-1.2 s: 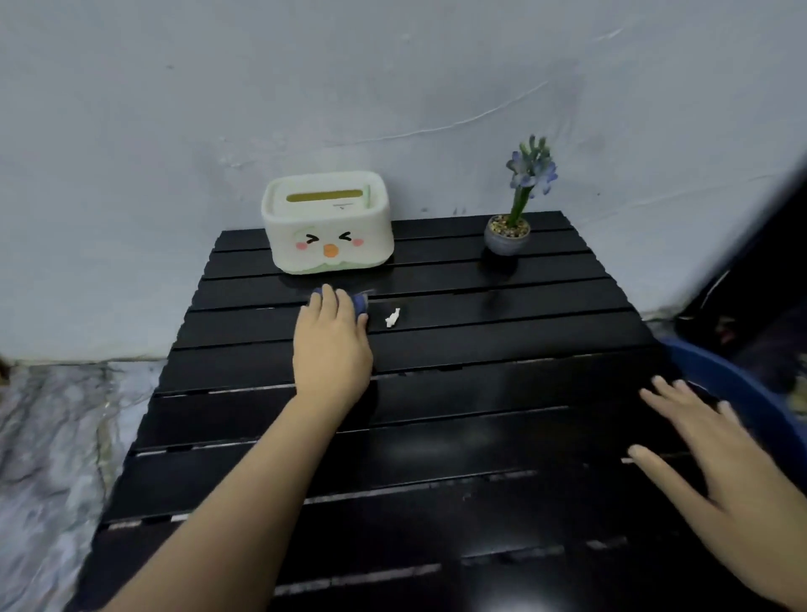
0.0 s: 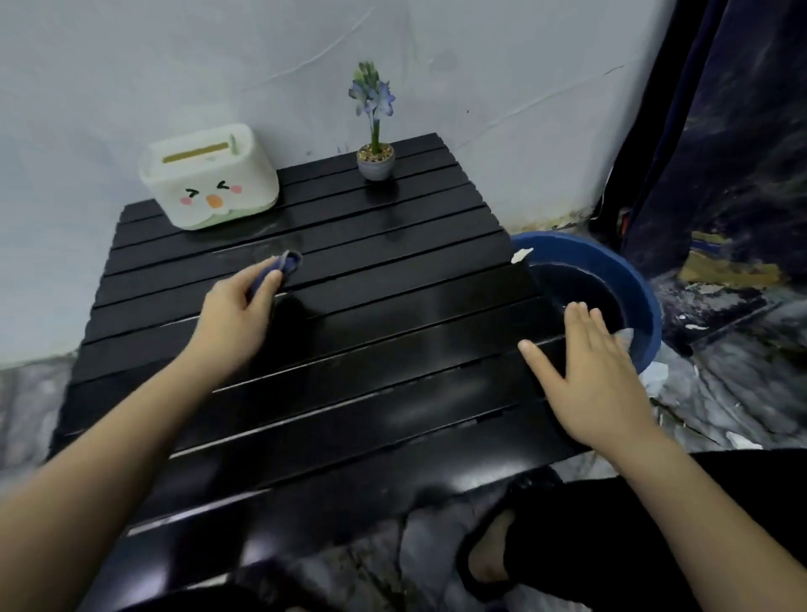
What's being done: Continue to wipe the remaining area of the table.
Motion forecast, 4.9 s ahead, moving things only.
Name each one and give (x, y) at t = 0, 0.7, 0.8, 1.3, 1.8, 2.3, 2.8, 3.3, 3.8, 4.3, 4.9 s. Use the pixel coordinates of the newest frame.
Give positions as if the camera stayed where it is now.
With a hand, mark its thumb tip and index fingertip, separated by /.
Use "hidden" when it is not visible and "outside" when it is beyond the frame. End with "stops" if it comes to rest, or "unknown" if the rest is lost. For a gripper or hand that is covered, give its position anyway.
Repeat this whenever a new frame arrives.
blue cleaning cloth: (274, 271) (386, 321) (427, 305) (517, 244) (331, 403) (513, 337) (567, 267) (266, 296) (237, 430) (240, 410) (211, 430)
left hand: (277, 273)/(282, 261) (398, 345)/(400, 302) (443, 325)/(446, 285) (543, 254)/(538, 239) (352, 444)/(363, 377) (542, 353)/(551, 305) (597, 271)/(589, 279) (229, 311)/(264, 310) (111, 473)/(123, 414) (128, 454)/(104, 414) (210, 420)/(178, 363)
right hand: (526, 343)/(574, 302) (536, 370)/(587, 335) (534, 370)/(588, 333) (538, 369)/(590, 327) (520, 433)/(589, 335) (519, 432)/(589, 338) (523, 424)/(591, 336) (373, 446)/(402, 344) (289, 457)/(317, 363) (286, 453)/(319, 365) (270, 408)/(300, 333)

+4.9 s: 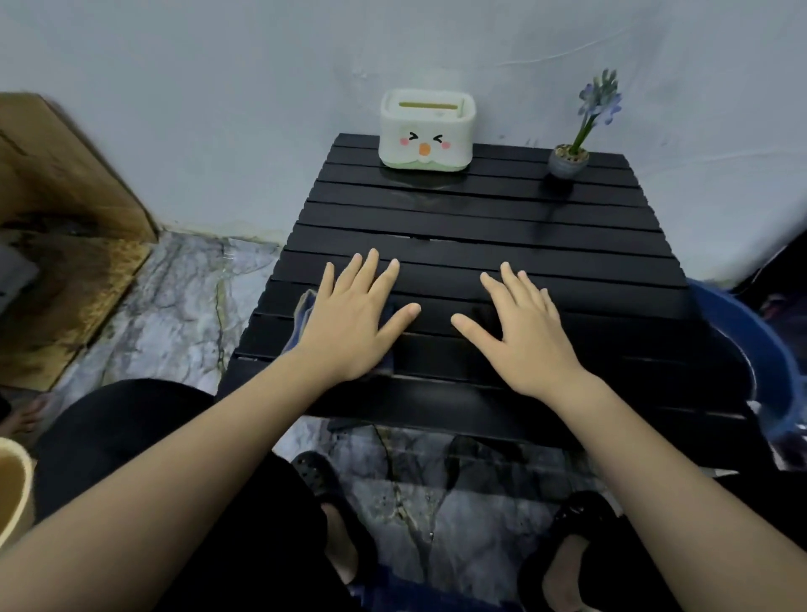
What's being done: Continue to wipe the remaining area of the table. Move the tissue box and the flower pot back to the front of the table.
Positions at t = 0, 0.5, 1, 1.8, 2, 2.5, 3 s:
blue cleaning cloth: (330, 336) (332, 384) stops
white tissue box with cartoon face: (426, 130) (426, 130) (427, 128) (433, 184) (431, 184) (422, 184) (422, 184)
left hand: (411, 306)/(392, 257) (406, 161)/(387, 95) (394, 155)/(385, 93) (395, 217)/(386, 148) (403, 214)/(370, 140) (518, 176)/(520, 162) (549, 244)/(556, 222)
right hand: (459, 315)/(484, 272) (449, 162)/(488, 117) (446, 145)/(459, 107) (457, 204)/(483, 158) (458, 210)/(490, 153) (565, 180)/(566, 167) (553, 172)/(561, 143)

